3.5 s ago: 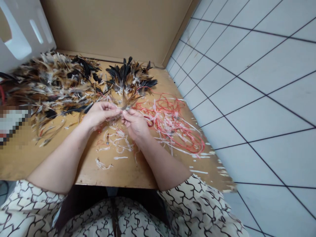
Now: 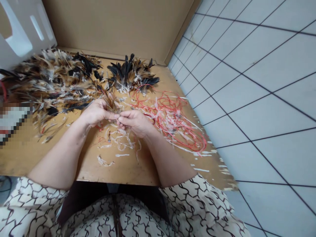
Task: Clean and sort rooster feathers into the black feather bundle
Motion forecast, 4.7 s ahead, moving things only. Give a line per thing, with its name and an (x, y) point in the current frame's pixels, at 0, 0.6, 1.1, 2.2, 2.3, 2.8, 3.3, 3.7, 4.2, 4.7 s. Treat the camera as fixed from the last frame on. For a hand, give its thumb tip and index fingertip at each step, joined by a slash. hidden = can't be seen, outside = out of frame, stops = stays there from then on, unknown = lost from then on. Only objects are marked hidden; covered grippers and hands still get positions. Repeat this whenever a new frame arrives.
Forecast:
small bunch of brown rooster feathers: (112, 103) (135, 95) (133, 96) (129, 99) (130, 98) (136, 98) (134, 98) (134, 97) (125, 101) (125, 102)
left hand: (122, 118)/(117, 116) (119, 112)/(116, 112) (116, 117)/(118, 117) (126, 108)/(122, 105) (128, 108)/(124, 105) (112, 108)/(110, 108) (110, 110)/(110, 109) (116, 113)/(114, 110) (119, 112)/(117, 108) (126, 113)/(121, 110)
right hand: (116, 119)/(117, 123) (127, 104)/(128, 107) (126, 106)/(126, 108) (120, 108)/(121, 111) (120, 108)/(121, 110) (128, 104)/(131, 108) (125, 105)/(128, 109) (127, 104)/(129, 108) (118, 108)/(122, 113) (119, 107)/(124, 113)

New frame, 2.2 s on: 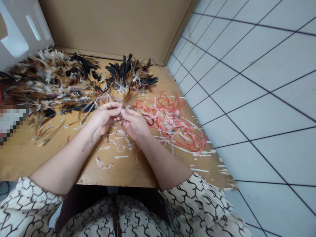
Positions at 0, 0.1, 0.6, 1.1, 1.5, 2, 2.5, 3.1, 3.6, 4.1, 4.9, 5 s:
small bunch of brown rooster feathers: (127, 99) (128, 99) (135, 98) (132, 98) (132, 98) (123, 102) (123, 103) (119, 104) (119, 104) (136, 97) stops
left hand: (125, 108)/(120, 106) (126, 109)/(122, 106) (110, 109)/(109, 109) (108, 111)/(109, 110) (114, 114)/(113, 111) (117, 114)/(115, 109) (124, 115)/(119, 111) (120, 112)/(114, 112) (121, 110)/(115, 110) (112, 107)/(111, 107) (113, 105)/(114, 103) (112, 102)/(114, 101)
right hand: (118, 109)/(119, 112) (118, 109)/(120, 112) (126, 105)/(129, 108) (124, 106)/(126, 110) (126, 105)/(127, 109) (116, 109)/(120, 114) (117, 109)/(122, 114) (115, 113)/(120, 117) (114, 114)/(116, 120) (131, 105)/(131, 108) stops

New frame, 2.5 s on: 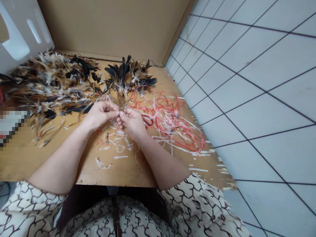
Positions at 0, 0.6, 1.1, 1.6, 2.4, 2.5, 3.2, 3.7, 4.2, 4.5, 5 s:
small bunch of brown rooster feathers: (122, 103) (118, 105) (118, 105) (135, 98) (134, 98) (134, 98) (134, 93) (116, 106) (139, 95) (123, 104) (120, 106)
left hand: (123, 115)/(118, 112) (120, 113)/(114, 112) (120, 111)/(115, 111) (111, 108)/(111, 108) (113, 106)/(114, 104) (112, 103)/(113, 102) (111, 114)/(110, 113) (112, 114)/(113, 114) (116, 114)/(114, 113) (118, 116)/(116, 115) (119, 116)/(115, 114)
right hand: (116, 109)/(121, 115) (115, 113)/(119, 118) (113, 115)/(115, 120) (130, 106)/(130, 109) (128, 106)/(129, 110) (128, 106)/(129, 110) (131, 103)/(130, 108) (123, 113)/(121, 117) (134, 103)/(134, 109) (122, 110)/(124, 116) (120, 113)/(123, 119)

